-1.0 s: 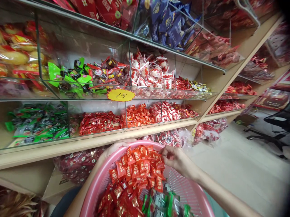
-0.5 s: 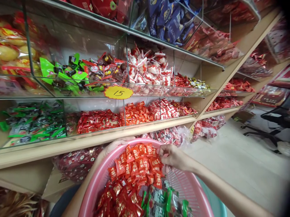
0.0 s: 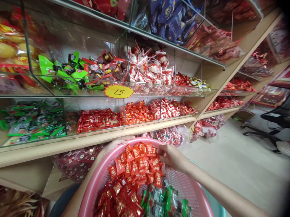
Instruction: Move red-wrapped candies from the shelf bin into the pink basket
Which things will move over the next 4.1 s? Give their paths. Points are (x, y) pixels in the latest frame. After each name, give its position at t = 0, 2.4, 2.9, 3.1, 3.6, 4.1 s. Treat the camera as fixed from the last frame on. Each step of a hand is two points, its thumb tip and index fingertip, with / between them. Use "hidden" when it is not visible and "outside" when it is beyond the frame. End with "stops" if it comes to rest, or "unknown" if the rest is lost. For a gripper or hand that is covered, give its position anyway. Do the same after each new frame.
red-wrapped candy: hidden hidden (151, 110) (151, 120) (154, 155) (153, 156)
right hand: (162, 158)/(161, 159) (143, 104)/(142, 105) (151, 105)/(150, 105) (156, 119)/(155, 120) (158, 153)/(160, 156) (155, 156)/(157, 158)

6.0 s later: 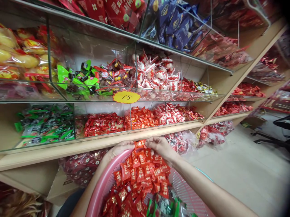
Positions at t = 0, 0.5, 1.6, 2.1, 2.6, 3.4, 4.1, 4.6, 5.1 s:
pink plastic basket: (150, 191) (150, 192) (153, 197) (152, 196) (152, 195) (151, 185) (147, 183) (150, 184) (152, 193)
red-wrapped candy: (140, 145) (141, 144) (162, 165) (158, 163) (158, 163) hidden hidden hidden hidden
red-wrapped candy: hidden hidden hidden hidden hidden hidden hidden (152, 114) (154, 140)
right hand: (143, 144)/(146, 144) (145, 145)/(147, 145) (164, 165)/(166, 167) (162, 164)/(163, 165) (162, 161)/(164, 165) (155, 116)/(154, 116) (149, 115)/(148, 115) (154, 113)/(153, 116) (160, 140)/(164, 144)

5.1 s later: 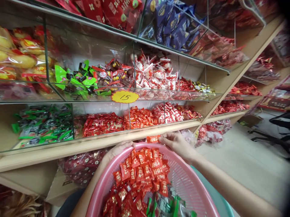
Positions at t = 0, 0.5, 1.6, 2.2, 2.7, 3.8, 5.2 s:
pink plastic basket: (151, 191) (153, 195) (147, 195) (148, 193) hidden (142, 173) (147, 188)
red-wrapped candy: (153, 139) (163, 157) hidden hidden hidden hidden hidden
right hand: (159, 139)/(162, 143) (168, 156)/(172, 161) (131, 157)/(128, 155) (125, 162)/(126, 162) (130, 136)/(133, 134) (145, 108)/(143, 108) (142, 142)/(145, 145)

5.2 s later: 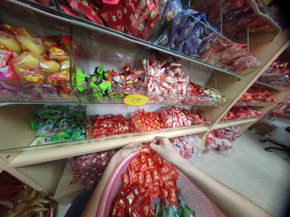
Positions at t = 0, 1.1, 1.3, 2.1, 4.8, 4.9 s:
pink plastic basket: (156, 193) (157, 193) (157, 193) (159, 198) (150, 175) (151, 177)
red-wrapped candy: (145, 149) (149, 151) (150, 151) (139, 160) hidden hidden
right hand: (151, 145)/(154, 148) (156, 149)/(160, 152) (157, 149)/(159, 154) (143, 158)/(146, 161) (143, 109)/(144, 110) (144, 108)/(146, 111)

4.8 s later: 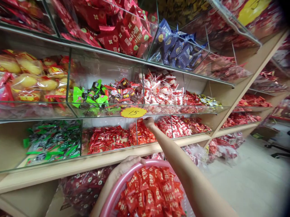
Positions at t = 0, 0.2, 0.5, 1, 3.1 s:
pink plastic basket: (152, 198) (153, 200) (161, 207) outside outside
red-wrapped candy: hidden hidden (155, 136) (148, 163) (188, 182)
left hand: (140, 158)/(145, 164) (140, 158)/(145, 164) (141, 160)/(145, 164) (142, 163)/(144, 165) (144, 164)/(141, 166)
right hand: (142, 119)/(143, 120) (143, 119)/(145, 121) (156, 132)/(161, 138) (154, 161)/(161, 168) (195, 181)/(203, 191)

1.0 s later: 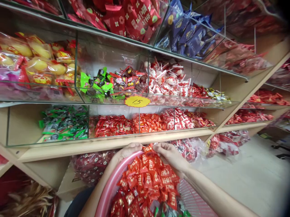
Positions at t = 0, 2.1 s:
pink plastic basket: (156, 193) (161, 207)
red-wrapped candy: (148, 148) (184, 167)
right hand: (153, 147)/(160, 153) (190, 166)/(197, 175)

